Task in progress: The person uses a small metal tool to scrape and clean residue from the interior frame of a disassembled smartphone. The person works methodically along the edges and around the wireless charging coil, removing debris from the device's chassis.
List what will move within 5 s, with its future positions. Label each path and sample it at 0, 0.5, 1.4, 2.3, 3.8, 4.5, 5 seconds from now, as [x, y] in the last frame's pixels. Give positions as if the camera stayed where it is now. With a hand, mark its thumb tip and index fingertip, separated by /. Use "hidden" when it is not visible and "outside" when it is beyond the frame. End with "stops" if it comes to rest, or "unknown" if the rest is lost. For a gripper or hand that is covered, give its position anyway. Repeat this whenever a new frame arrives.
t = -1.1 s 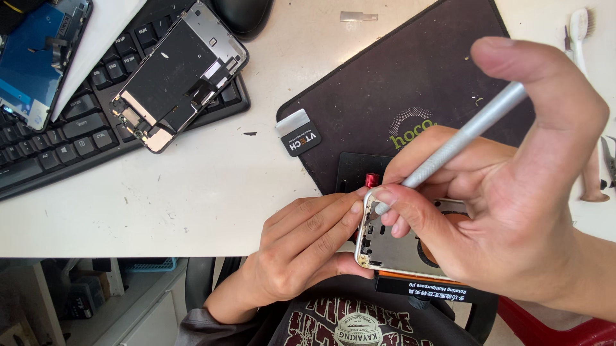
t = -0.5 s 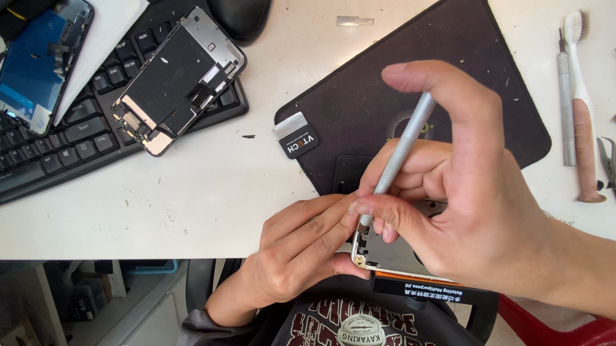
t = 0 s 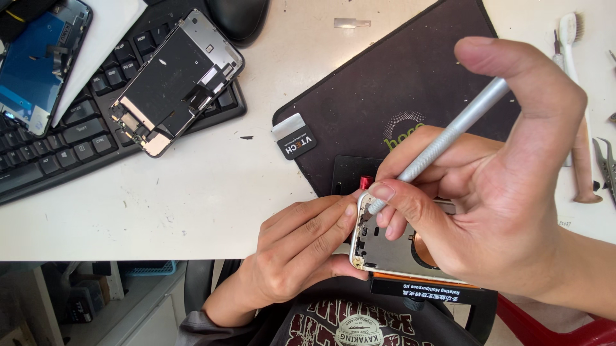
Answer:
silver metal craft knife: [435, 149] [430, 150] [403, 163] [400, 178] [408, 177] [406, 176] [416, 175]
right hand: [387, 182]/[468, 61] [385, 179]/[462, 55] [373, 196]/[413, 86] [370, 211]/[408, 123] [375, 201]/[425, 129] [380, 200]/[419, 123] [380, 202]/[431, 112]

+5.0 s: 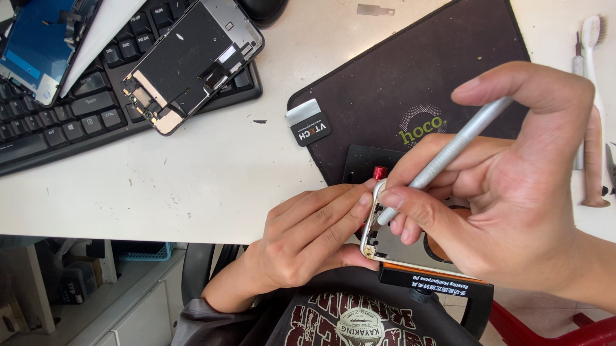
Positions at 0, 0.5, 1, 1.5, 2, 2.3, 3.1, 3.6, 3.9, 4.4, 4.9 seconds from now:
silver metal craft knife: [442, 161] [446, 157] [428, 168] [406, 165] [405, 168] [394, 178] [519, 240] [508, 291] [492, 283] [496, 280] [485, 268]
left hand: [379, 261]/[368, 197] [364, 259]/[359, 255] [377, 264]/[364, 216] [378, 259]/[364, 218] [375, 260]/[361, 219] [375, 260]/[360, 220] [355, 256]/[347, 238] [364, 308]/[342, 258] [381, 261]/[385, 215] [382, 247]/[387, 215] [382, 243]/[384, 211]
right hand: [400, 189]/[465, 96] [411, 179]/[469, 94] [393, 200]/[448, 109] [379, 201]/[412, 114] [381, 203]/[404, 112] [377, 220]/[390, 131] [461, 265]/[461, 243] [442, 290]/[441, 273] [437, 274]/[453, 258] [443, 261]/[555, 256] [440, 251]/[538, 246]

